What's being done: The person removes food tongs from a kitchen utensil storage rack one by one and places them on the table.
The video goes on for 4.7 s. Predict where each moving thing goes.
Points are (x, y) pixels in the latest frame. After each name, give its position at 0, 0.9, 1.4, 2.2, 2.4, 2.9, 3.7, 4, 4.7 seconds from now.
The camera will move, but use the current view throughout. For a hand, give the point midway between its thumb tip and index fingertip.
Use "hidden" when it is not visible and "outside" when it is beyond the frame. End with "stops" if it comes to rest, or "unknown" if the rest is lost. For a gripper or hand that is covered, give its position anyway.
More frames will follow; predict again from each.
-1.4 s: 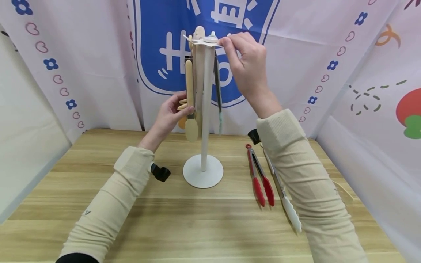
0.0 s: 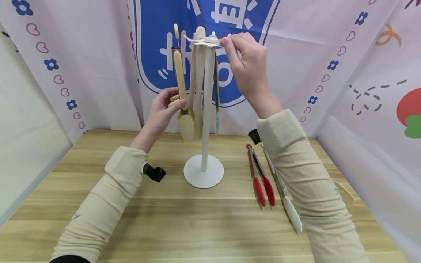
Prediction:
yellow-tipped metal tongs: (181, 88) (171, 104) (166, 117) (161, 138) (159, 142) (154, 152) (153, 164) (153, 166) (154, 170)
left hand: (179, 96) (167, 110) (162, 119) (156, 137) (155, 142) (151, 151) (150, 162) (151, 163) (152, 167)

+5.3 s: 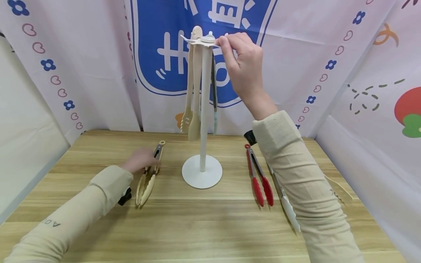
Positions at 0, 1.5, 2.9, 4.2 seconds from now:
left hand: (151, 164) (178, 115) (188, 106) (181, 101)

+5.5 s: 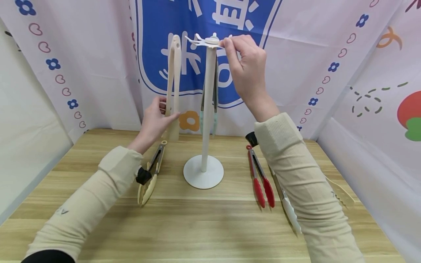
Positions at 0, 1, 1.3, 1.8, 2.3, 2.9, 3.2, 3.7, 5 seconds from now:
beige plastic tongs: (173, 89) (161, 109) (156, 115) (149, 123) (141, 133) (136, 147) (134, 152) (133, 161) (131, 174)
left hand: (169, 107) (155, 121) (151, 126) (143, 134) (137, 141) (132, 153) (131, 157) (129, 169) (129, 177)

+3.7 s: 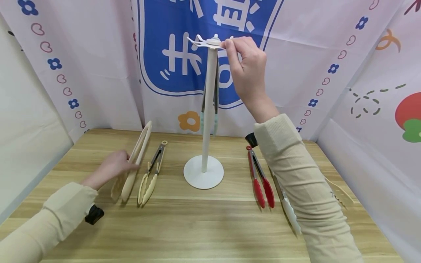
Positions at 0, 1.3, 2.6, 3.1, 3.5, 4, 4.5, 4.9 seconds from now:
beige plastic tongs: (134, 161) (133, 173) (128, 200) stops
mint green metal tongs: (216, 91) (216, 91) (216, 91) (216, 91) (216, 91) (216, 91) (207, 92) (207, 92)
left hand: (130, 169) (129, 177) (161, 125) (178, 110) (190, 104) (196, 101) (201, 102) (204, 101)

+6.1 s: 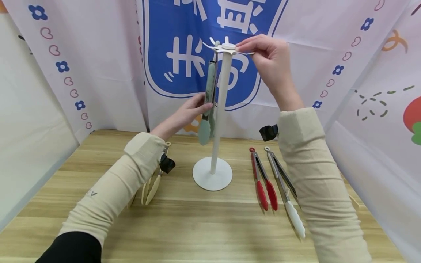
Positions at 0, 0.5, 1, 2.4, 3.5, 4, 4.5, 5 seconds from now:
mint green metal tongs: (209, 95) (209, 94) (209, 92) (207, 88) (194, 100) (189, 107) (179, 114) (172, 119)
left hand: (207, 102) (206, 102) (205, 98) (201, 95) (190, 104) (184, 112) (174, 119) (167, 124)

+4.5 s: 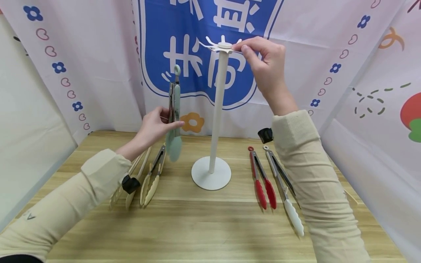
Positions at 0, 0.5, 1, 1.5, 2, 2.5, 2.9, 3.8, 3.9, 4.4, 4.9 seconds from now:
mint green metal tongs: (174, 114) (167, 119) (155, 122) (142, 121) (126, 119) (115, 122) (107, 132) (111, 152) (111, 153) (109, 160) (109, 164)
left hand: (172, 119) (164, 124) (152, 125) (140, 126) (125, 122) (114, 123) (107, 134) (111, 151) (111, 151) (112, 158) (113, 162)

